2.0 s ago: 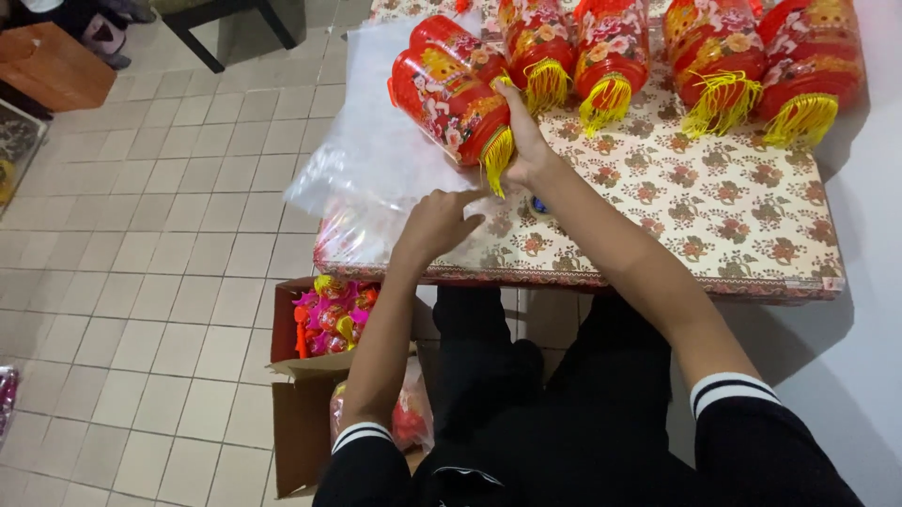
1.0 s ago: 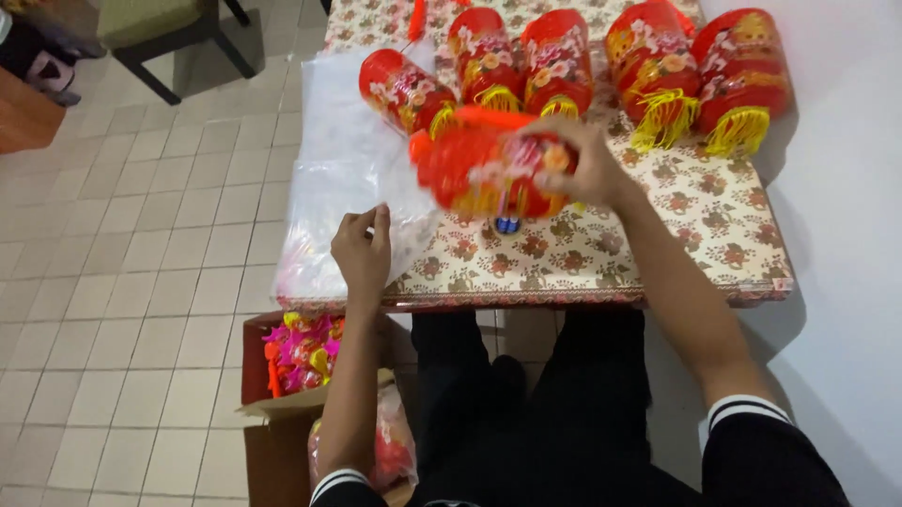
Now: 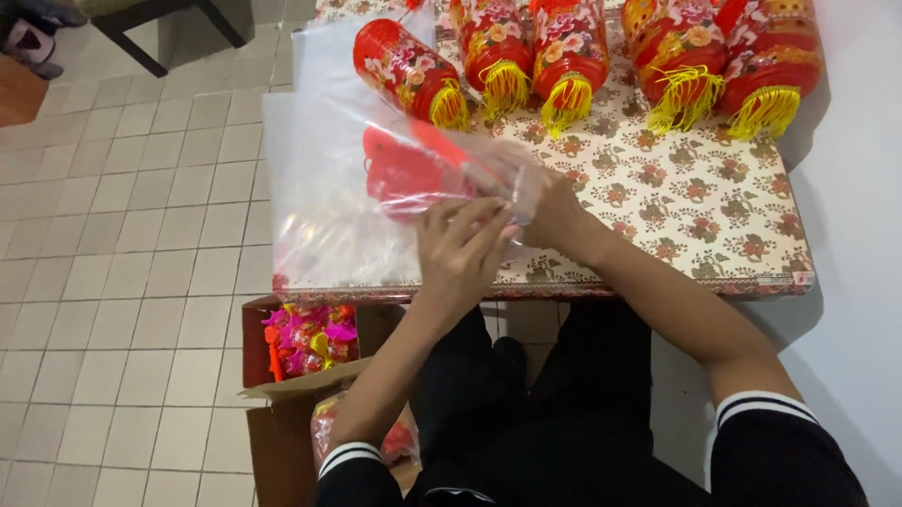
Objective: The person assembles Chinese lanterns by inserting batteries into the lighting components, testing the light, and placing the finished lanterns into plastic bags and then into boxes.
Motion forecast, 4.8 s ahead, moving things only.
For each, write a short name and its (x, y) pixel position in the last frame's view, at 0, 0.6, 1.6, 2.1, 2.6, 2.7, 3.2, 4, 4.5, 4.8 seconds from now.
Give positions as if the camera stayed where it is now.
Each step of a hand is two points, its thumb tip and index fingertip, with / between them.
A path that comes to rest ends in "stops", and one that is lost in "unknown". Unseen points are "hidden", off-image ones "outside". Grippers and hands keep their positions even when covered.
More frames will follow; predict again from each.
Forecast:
red floral lantern with yellow tassel: (430, 175) (436, 201) (373, 186) (353, 194) (359, 194) (366, 187) (384, 214) (411, 203) (416, 204) (406, 174)
clear plastic bag: (388, 190) (414, 203) (408, 203) (404, 203) (402, 195) (407, 183) (421, 195) (439, 191) (436, 183) (412, 124)
left hand: (514, 227)/(509, 213) (431, 254)/(425, 223) (386, 237)/(392, 220) (367, 235)/(379, 224) (392, 271)/(378, 215) (345, 276)/(336, 223) (302, 227)/(299, 225) (420, 213)/(388, 163) (417, 212)/(377, 191) (342, 170)/(331, 129)
right hand: (471, 219)/(475, 195) (474, 237)/(485, 168) (475, 160)/(455, 173) (527, 181)/(534, 175) (517, 178)/(520, 176) (526, 168)/(526, 168) (534, 157)/(536, 168) (534, 157)/(535, 165) (555, 146)/(556, 141) (574, 151)/(565, 145)

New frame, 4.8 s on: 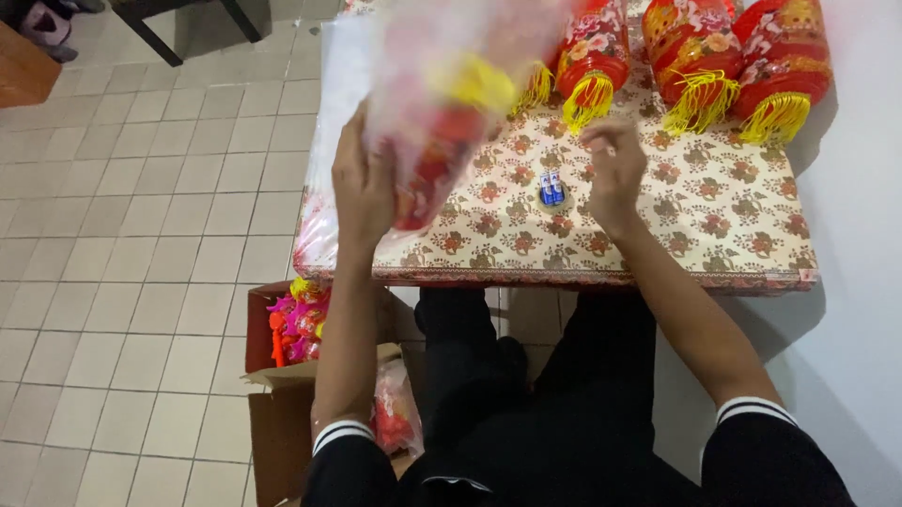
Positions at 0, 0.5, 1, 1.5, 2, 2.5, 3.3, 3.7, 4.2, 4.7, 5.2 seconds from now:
red floral lantern with yellow tassel: (440, 148) (488, 132) (482, 132) (537, 117) (506, 109) (419, 154) (174, 271) (220, 337) (235, 169) (376, 177) (407, 259)
clear plastic bag: (451, 99) (467, 81) (456, 66) (542, 104) (500, 106) (421, 156) (134, 302) (173, 382) (219, 199) (371, 180) (408, 258)
left hand: (385, 136)/(372, 102) (435, 145)/(428, 121) (477, 183)/(442, 107) (569, 200)/(517, 108) (513, 150)/(451, 91) (444, 282)/(383, 121) (369, 273)/(213, 221) (302, 322)/(251, 265) (240, 172)/(237, 78) (387, 174)/(364, 143) (402, 263)/(389, 244)
right hand: (596, 138)/(587, 133) (525, 165)/(532, 94) (525, 119)/(512, 66) (586, 133)/(567, 61) (512, 175)/(497, 148) (449, 209)/(502, 106) (378, 265)/(392, 186) (374, 208)/(390, 149) (415, 97)/(437, 55) (402, 141)/(433, 141) (412, 270)/(402, 239)

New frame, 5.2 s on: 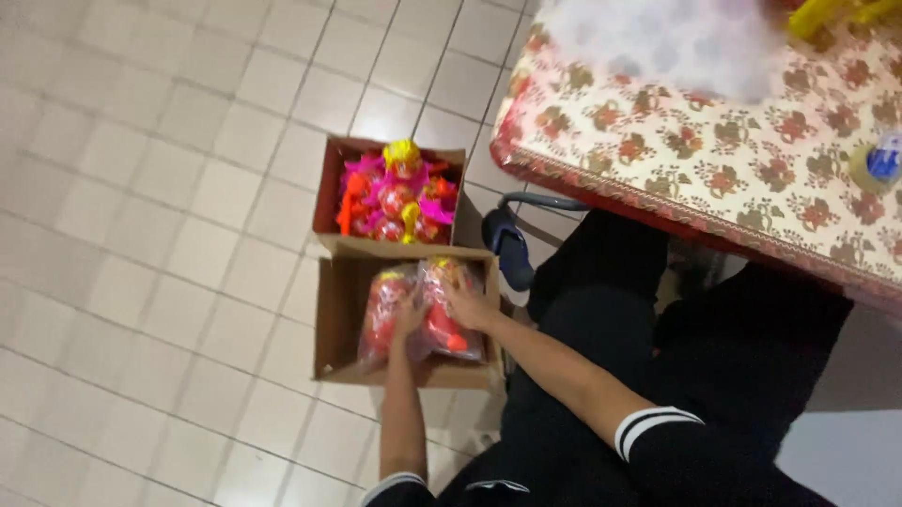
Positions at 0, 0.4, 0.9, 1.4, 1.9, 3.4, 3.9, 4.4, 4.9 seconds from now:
red floral lantern with yellow tassel: (448, 307) (476, 377) (476, 377) hidden hidden hidden hidden hidden hidden
clear plastic bag: (450, 307) (479, 378) (479, 378) hidden hidden hidden hidden hidden hidden
red floral lantern with yellow tassel: (667, 94) (667, 94) (667, 94) (667, 94) (679, 82) (707, 126) (660, 146) (679, 131) (682, 109)
orange lantern handle with light: hidden hidden hidden hidden hidden (588, 196) (567, 190) (557, 189) (589, 193)
left hand: (435, 296)/(423, 274) (440, 303)/(433, 295) (520, 250)/(521, 276) (611, 169)/(608, 177) (641, 175)/(615, 195) (584, 200)/(575, 203) (561, 190)/(552, 202) (548, 188)/(543, 204) (593, 202)/(592, 205)
right hand: (447, 309)/(440, 276) (421, 311)/(414, 302) (539, 237)/(518, 224) (659, 149)/(673, 124) (657, 146)/(692, 83) (823, 98)/(755, 107) (753, 106)/(708, 133) (721, 128)/(754, 96) (614, 208)/(610, 184)

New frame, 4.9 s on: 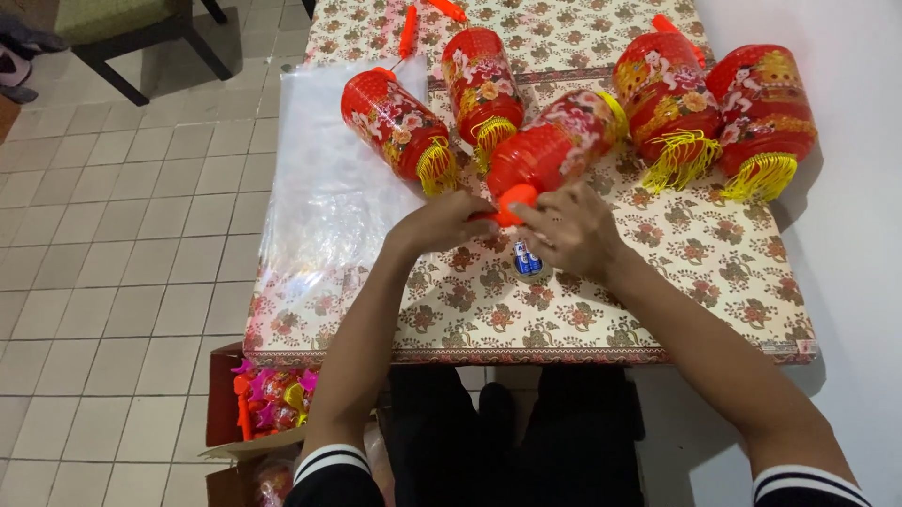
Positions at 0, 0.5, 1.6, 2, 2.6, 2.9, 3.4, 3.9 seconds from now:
orange lantern handle with light: (493, 218) (513, 233) (520, 217) (517, 216) (519, 220) (511, 222) (500, 236) (489, 204)
left hand: (497, 228)/(499, 229) (511, 240)/(504, 230) (523, 224)/(508, 218) (522, 229)/(515, 212) (519, 221)/(511, 222) (526, 237)/(519, 223) (511, 228)/(508, 229) (497, 186)/(484, 213)
right hand: (521, 230)/(513, 207) (513, 245)/(511, 210) (530, 220)/(546, 210) (531, 216)/(546, 210) (529, 219)/(545, 215) (527, 216)/(541, 215) (520, 225)/(532, 228) (524, 221)/(536, 208)

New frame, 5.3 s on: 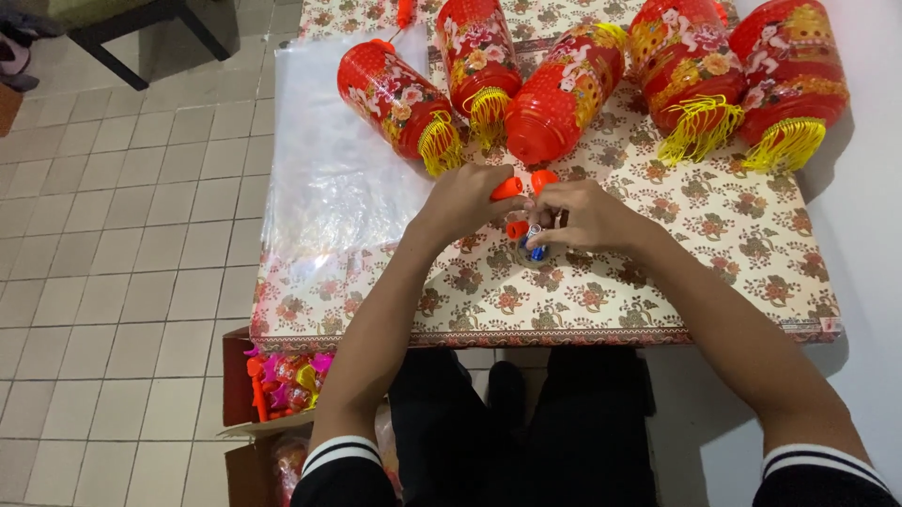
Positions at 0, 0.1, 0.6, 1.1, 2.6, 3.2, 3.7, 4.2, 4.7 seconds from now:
orange lantern handle with light: (506, 187) (507, 187) (513, 190) (520, 191) (525, 183) (526, 188) (529, 188) (528, 182) (527, 190)
pair of blue and white batteries: (536, 245) (535, 243) (543, 182) (533, 202) (531, 183) hidden hidden hidden hidden
left hand: (526, 207)/(503, 197) (525, 207)/(504, 197) (521, 205)/(515, 192) (528, 208)/(528, 197) (523, 190)/(522, 189) (528, 205)/(532, 184) (531, 205)/(527, 170) (531, 197)/(527, 176) (532, 196)/(531, 190)
right hand: (530, 246)/(536, 228) (530, 243)/(536, 225) (549, 182)/(557, 163) (534, 200)/(535, 179) (534, 192)/(537, 171) (533, 199)/(540, 181) (540, 192)/(548, 178) (543, 190)/(550, 172) (537, 199)/(539, 178)

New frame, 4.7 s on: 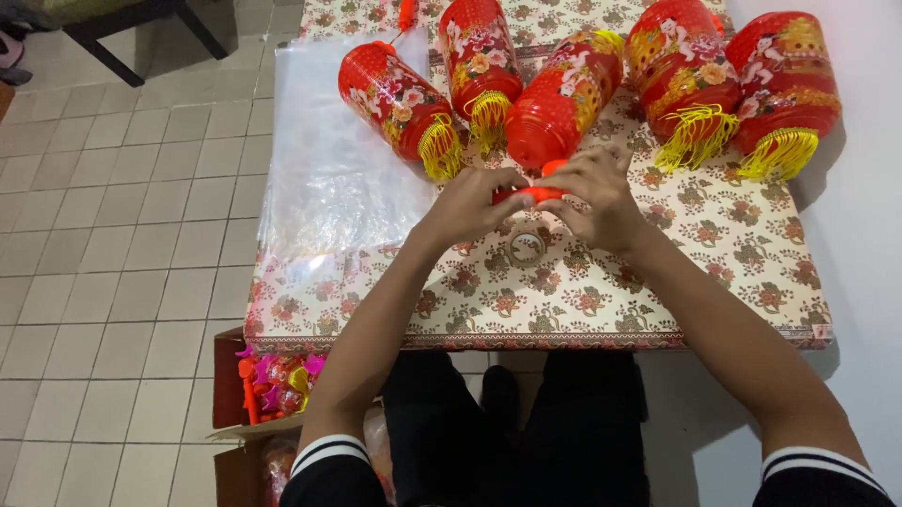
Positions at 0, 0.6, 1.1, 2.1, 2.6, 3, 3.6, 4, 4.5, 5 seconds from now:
red floral lantern with yellow tassel: (562, 100) (562, 100) (562, 100) (562, 100) (562, 100) (562, 100) (579, 95) (584, 103) (560, 135) (574, 126)
orange lantern handle with light: (527, 194) (531, 187) (529, 189) (538, 183) (540, 187) (539, 178) (512, 162) (489, 131) (501, 171) (494, 187)
left hand: (532, 201)/(532, 195) (532, 202)/(530, 181) (529, 199)/(526, 189) (533, 199)/(530, 175) (538, 209)/(536, 179) (528, 197)/(532, 171) (501, 184)/(520, 150) (476, 147)/(506, 133) (492, 162)/(533, 148) (509, 186)/(515, 185)
right hand: (538, 203)/(540, 182) (541, 196)/(546, 174) (542, 196)/(545, 178) (549, 187)/(550, 170) (552, 186)/(551, 174) (555, 180)/(550, 155) (549, 160)/(588, 106) (582, 142)/(634, 91) (526, 184)/(573, 110) (538, 186)/(563, 116)

